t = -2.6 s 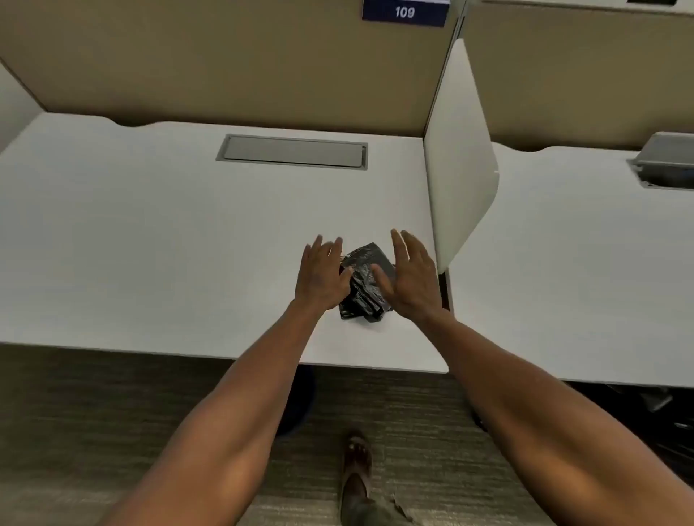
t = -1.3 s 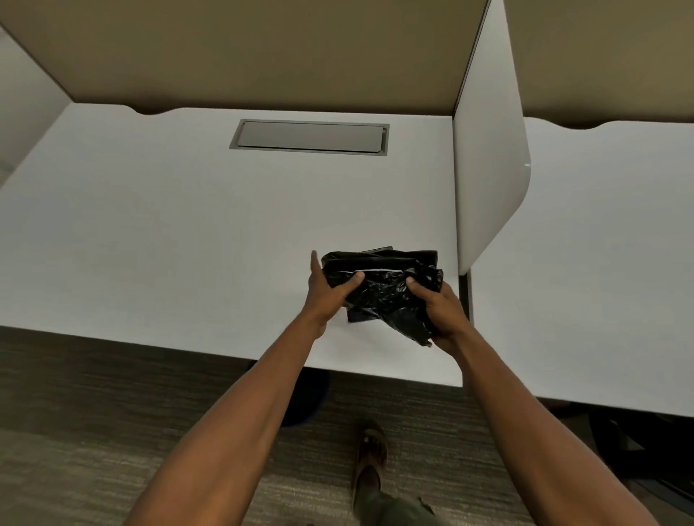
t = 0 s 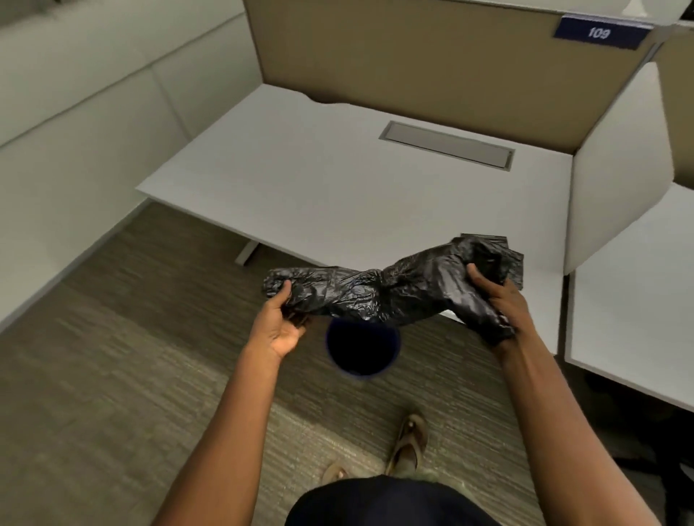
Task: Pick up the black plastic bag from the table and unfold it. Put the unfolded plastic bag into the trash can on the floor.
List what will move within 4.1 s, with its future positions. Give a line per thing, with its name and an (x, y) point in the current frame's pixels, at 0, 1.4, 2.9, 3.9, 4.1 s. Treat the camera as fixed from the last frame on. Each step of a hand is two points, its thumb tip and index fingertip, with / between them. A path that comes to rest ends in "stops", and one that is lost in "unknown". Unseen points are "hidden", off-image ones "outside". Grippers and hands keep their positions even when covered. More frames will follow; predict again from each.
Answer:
black plastic bag: (390, 291) (325, 348) (402, 375) (368, 368) (366, 370)
left hand: (295, 284)/(304, 289) (288, 327)/(286, 305) (335, 367)/(340, 351) (326, 366)/(325, 356) (323, 356)/(326, 351)
right hand: (465, 267)/(465, 263) (381, 366)/(383, 343) (434, 331)/(427, 321) (405, 344)/(407, 338) (407, 337)/(406, 337)

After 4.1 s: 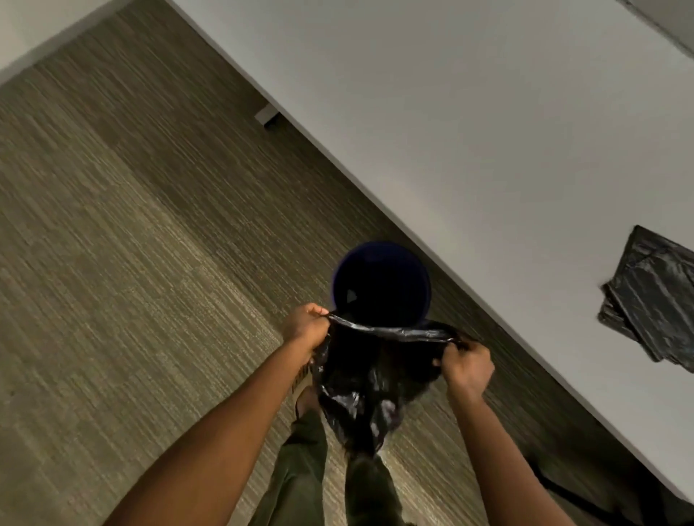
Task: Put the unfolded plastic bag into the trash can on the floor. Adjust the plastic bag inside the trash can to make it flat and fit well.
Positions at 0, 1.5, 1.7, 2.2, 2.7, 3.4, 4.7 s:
black plastic bag: (374, 376) (379, 299) (376, 290) (376, 276) stops
left hand: (321, 323)/(327, 319) (336, 267)/(316, 255) (344, 279)/(341, 262) (343, 269)/(343, 238) (341, 272)/(345, 260) (332, 271)/(337, 268) (337, 253)/(324, 247)
right hand: (452, 349)/(449, 344) (420, 265)/(424, 274) (416, 262)/(425, 261) (421, 261)/(416, 241) (422, 256)/(420, 267) (427, 285)/(431, 281) (418, 267)/(435, 254)

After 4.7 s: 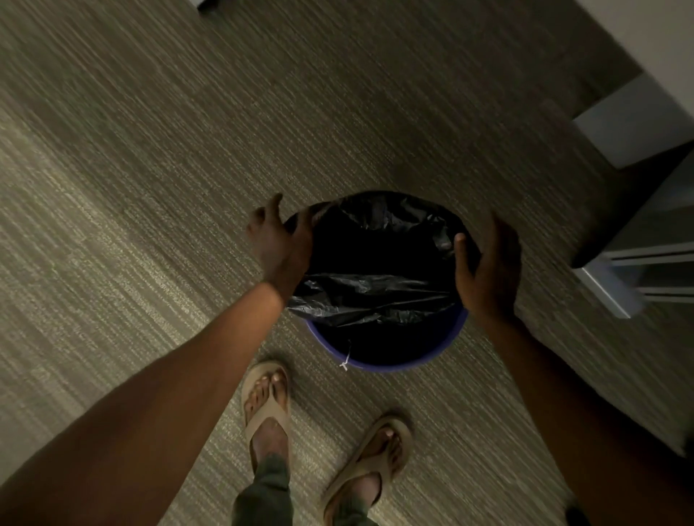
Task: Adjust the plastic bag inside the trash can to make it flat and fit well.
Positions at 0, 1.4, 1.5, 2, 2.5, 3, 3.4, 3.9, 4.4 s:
black plastic bag: (380, 258) (384, 279) (379, 279) (381, 280) (381, 277) (378, 276) (381, 278) stops
left hand: (307, 209)/(284, 198) (314, 371)/(326, 357) (299, 342)/(305, 328) (299, 299)/(315, 293) (356, 344)/(349, 317) (397, 370)/(405, 331) (384, 329)/(371, 290) (316, 243)/(317, 248) (322, 223)/(296, 204)
right hand: (459, 238)/(488, 213) (468, 350)/(458, 342) (490, 331)/(484, 326) (464, 277)/(471, 270) (459, 263)/(471, 259) (418, 237)/(434, 203) (422, 197)/(444, 184) (449, 228)/(463, 220) (448, 262)/(500, 236)

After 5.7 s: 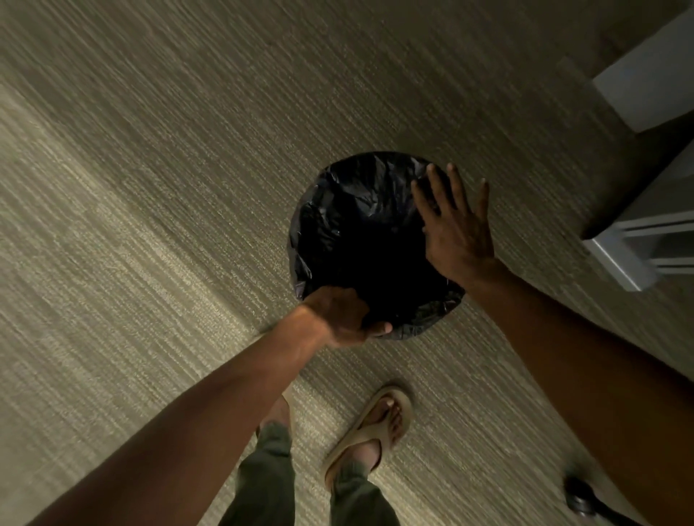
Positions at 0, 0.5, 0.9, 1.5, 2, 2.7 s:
black plastic bag: (377, 245) (377, 248) (383, 245) (384, 245) (351, 214) (214, 94)
round blue trash can: (380, 246) (380, 246) (380, 246) (384, 247) (352, 216) (218, 99)
left hand: (389, 323)/(372, 306) (377, 317)/(358, 307) (364, 269)/(345, 218) (302, 287)/(298, 273) (274, 252)/(277, 249) (149, 151)/(153, 150)
right hand: (424, 231)/(424, 182) (363, 196)/(354, 186) (436, 249)/(452, 205) (456, 304)/(450, 299) (431, 254)/(424, 250) (296, 129)/(293, 134)

